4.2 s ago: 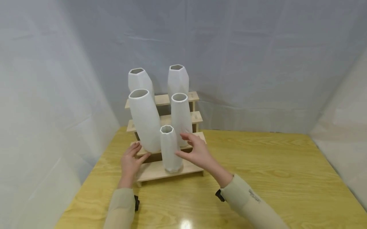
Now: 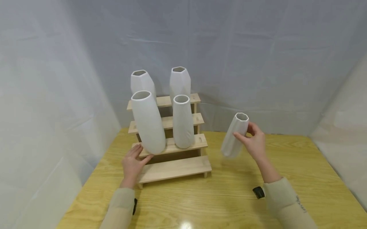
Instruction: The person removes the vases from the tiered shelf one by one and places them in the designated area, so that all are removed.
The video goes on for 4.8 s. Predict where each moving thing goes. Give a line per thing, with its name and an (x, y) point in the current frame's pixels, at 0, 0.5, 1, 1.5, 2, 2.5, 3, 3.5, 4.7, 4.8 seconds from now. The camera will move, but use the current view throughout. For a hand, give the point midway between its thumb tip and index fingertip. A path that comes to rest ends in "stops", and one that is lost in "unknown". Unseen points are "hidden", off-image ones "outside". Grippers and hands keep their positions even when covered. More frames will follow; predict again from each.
small white faceted vase: (235, 136) (249, 136) (264, 136) (284, 138) (293, 139) stops
right hand: (232, 128) (246, 127) (262, 127) (280, 128) (291, 129) (293, 129) (294, 129) (296, 130) (269, 128) (264, 128)

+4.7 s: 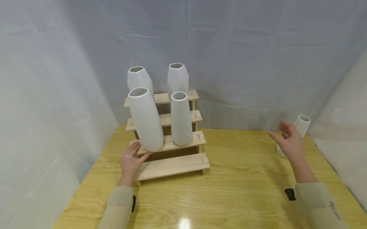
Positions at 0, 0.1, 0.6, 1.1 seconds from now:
right hand: (267, 126) (262, 126) (238, 123) (217, 124)

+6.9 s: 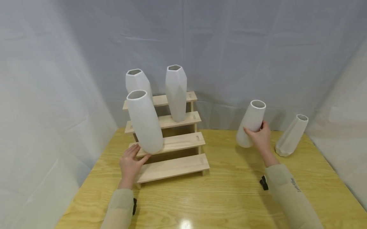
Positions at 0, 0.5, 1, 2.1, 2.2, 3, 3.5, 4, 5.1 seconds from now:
medium white tapered vase: (251, 124) (259, 127) (264, 130) (267, 134) stops
right hand: (244, 124) (252, 126) (257, 129) (260, 133) (261, 134) (266, 132) (262, 135) (246, 134) (198, 132)

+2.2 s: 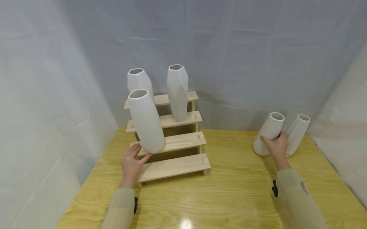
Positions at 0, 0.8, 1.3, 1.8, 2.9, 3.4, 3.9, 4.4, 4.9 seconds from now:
right hand: (262, 134) (267, 132) (264, 135) (248, 134) (199, 132) (179, 130) (161, 128) (148, 126) (146, 124)

